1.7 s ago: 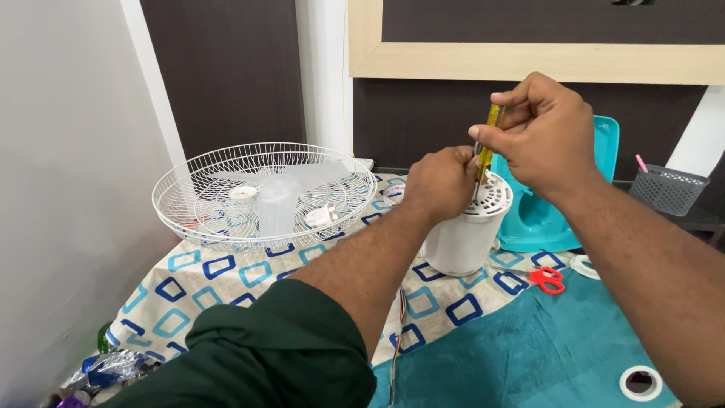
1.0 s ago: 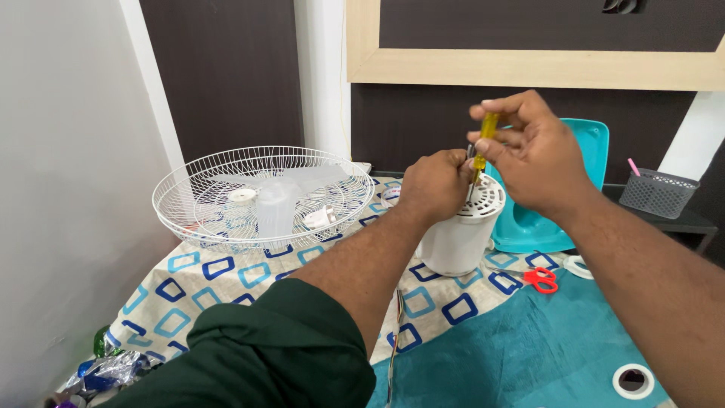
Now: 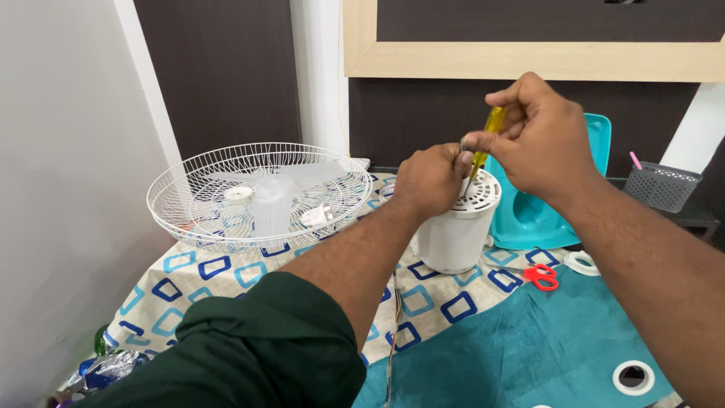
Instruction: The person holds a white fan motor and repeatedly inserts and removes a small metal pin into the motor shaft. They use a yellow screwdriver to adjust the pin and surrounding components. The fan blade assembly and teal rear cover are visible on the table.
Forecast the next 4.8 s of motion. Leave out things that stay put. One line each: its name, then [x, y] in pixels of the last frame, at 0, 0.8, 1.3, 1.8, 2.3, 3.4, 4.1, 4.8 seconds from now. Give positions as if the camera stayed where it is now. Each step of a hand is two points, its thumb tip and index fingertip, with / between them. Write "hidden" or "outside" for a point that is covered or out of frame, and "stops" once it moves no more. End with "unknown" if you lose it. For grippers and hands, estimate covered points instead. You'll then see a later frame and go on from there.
yellow screwdriver: [481, 152] [593, 196] [556, 257] hidden hidden [565, 271] stops
left hand: [470, 153]/[463, 169] [465, 151]/[462, 175] [467, 151]/[462, 175] [468, 147]/[463, 173] [471, 149]/[465, 177] [479, 153]/[470, 172] [476, 156]/[480, 173] [483, 165]/[484, 181]
right hand: [471, 138]/[496, 108] [586, 174]/[622, 149] [545, 265]/[547, 248] [530, 261]/[536, 264] [528, 260]/[536, 262] [491, 235]/[488, 241] [455, 273]/[459, 272] [493, 206]/[488, 196]

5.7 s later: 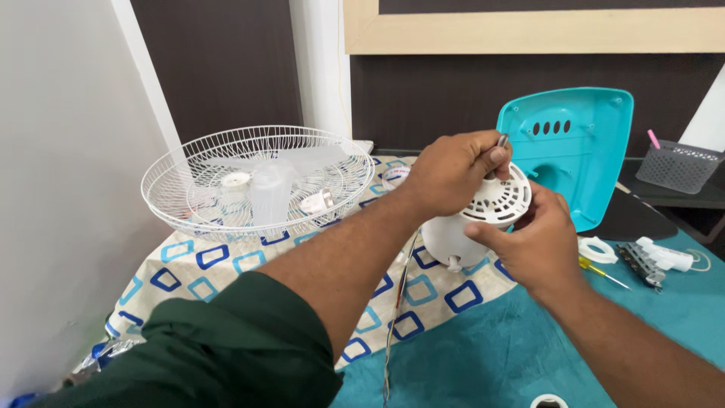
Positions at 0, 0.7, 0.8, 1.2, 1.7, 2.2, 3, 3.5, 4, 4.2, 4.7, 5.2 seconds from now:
left hand: [505, 145]/[504, 165] [510, 155]/[507, 172] [510, 156]/[508, 171] [512, 162]/[507, 173] [516, 163]/[511, 176] [519, 162]/[511, 175] [520, 162]/[515, 176] [521, 162]/[515, 178] [521, 163]/[516, 177] [523, 162]/[516, 179] [522, 162]/[515, 177] [528, 161]/[520, 179]
right hand: [476, 224]/[494, 196] [573, 190]/[572, 168] [562, 188]/[567, 175] [508, 208]/[506, 197] [509, 212]/[509, 198] [505, 211]/[503, 197] [506, 213]/[504, 204] [507, 215]/[501, 206] [510, 223]/[501, 210] [495, 220]/[500, 216] [493, 218]/[510, 206] [501, 218]/[509, 215]

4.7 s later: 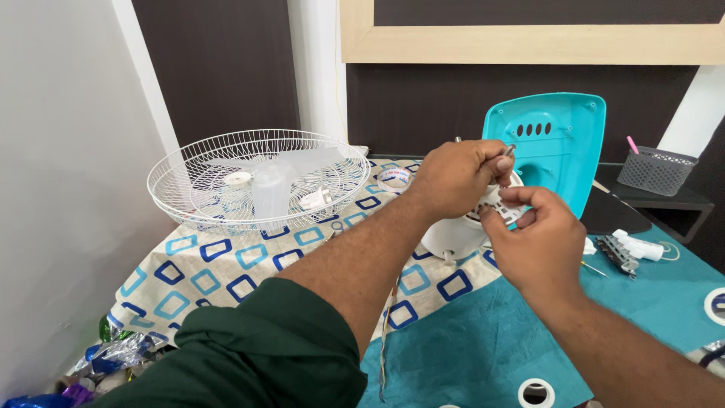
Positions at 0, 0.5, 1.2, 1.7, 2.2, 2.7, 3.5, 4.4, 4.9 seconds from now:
left hand: [507, 159]/[502, 173] [513, 159]/[506, 175] [513, 160]/[505, 176] [514, 159]/[506, 177] [512, 159]/[504, 175] [505, 156]/[502, 168] [508, 160]/[502, 172] [516, 161]/[509, 173] [522, 165]/[513, 179]
right hand: [482, 211]/[498, 200] [490, 212]/[496, 209] [487, 213]/[496, 214] [488, 213]/[495, 209] [485, 208]/[492, 210] [509, 185]/[505, 195] [498, 208]/[498, 205] [504, 197]/[502, 208] [512, 201]/[513, 216]

